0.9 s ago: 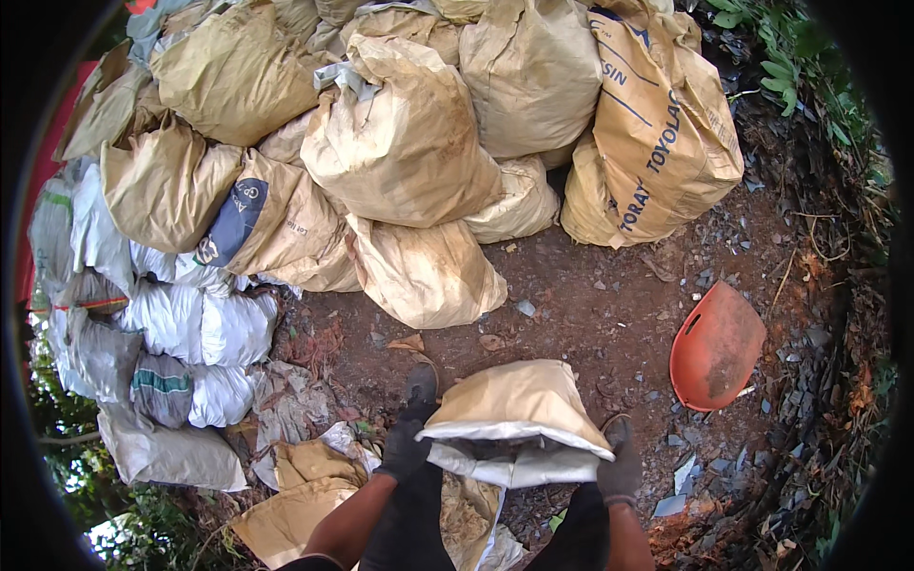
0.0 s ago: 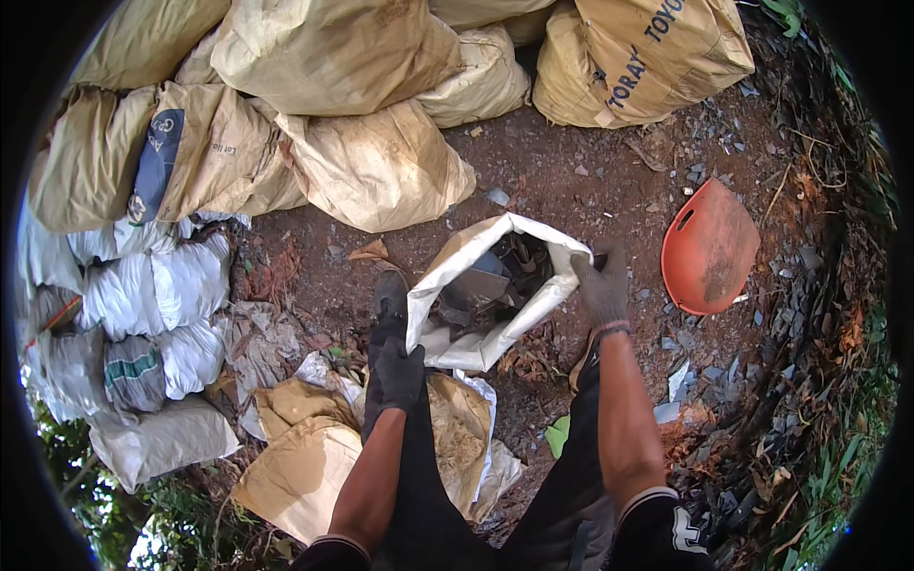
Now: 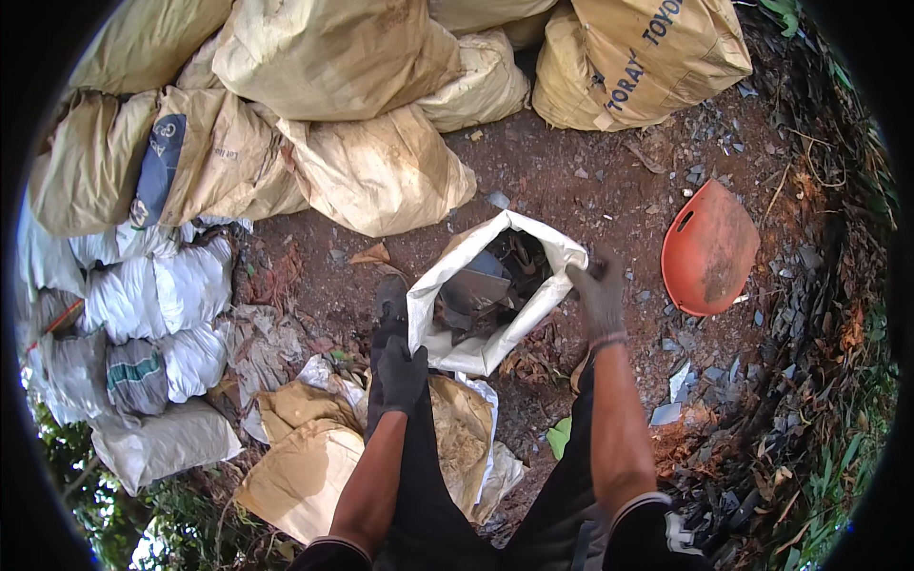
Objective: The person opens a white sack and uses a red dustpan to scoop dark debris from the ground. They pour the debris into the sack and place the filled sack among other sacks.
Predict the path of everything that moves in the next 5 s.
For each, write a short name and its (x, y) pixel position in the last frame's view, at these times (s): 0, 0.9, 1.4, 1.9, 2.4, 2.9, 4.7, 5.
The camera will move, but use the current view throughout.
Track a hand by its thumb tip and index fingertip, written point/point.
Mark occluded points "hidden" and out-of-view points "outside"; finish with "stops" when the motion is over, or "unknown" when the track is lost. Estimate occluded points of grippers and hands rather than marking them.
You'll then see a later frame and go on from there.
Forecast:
brown paper sack with white lining: (493, 293) (482, 296) (430, 295) (409, 317) hidden hidden hidden hidden
left hand: (419, 352)/(402, 347) (443, 336)/(433, 323) (396, 332)/(397, 329) (345, 379)/(343, 371) unknown
right hand: (575, 273)/(585, 263) (526, 266)/(545, 252) (490, 275)/(510, 269) (486, 304)/(486, 292) unknown

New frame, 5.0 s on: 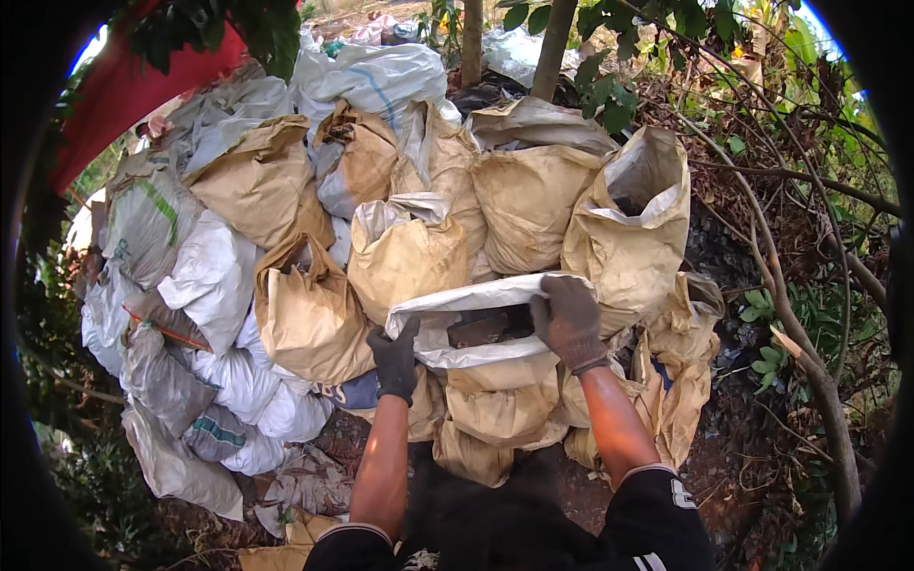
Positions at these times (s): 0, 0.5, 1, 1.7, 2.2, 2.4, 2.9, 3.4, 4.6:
brown paper sack with white lining: (491, 328) (534, 362) (473, 371) (498, 354) (509, 344) (505, 341) (528, 322) stops
left hand: (415, 326)/(389, 317) (460, 394)/(462, 374) (468, 234)/(470, 230) (457, 313)/(438, 298) (499, 404)/(468, 350) (511, 377)/(497, 322) (489, 414)/(504, 374) (378, 439)/(383, 422) (575, 540)/(570, 519)
right hand: (540, 300)/(547, 288) (563, 333)/(574, 307) (489, 349)/(501, 323) (498, 408)/(508, 378) (552, 305)/(554, 299) (518, 377)/(528, 356) (522, 432)/(543, 418) outside outside

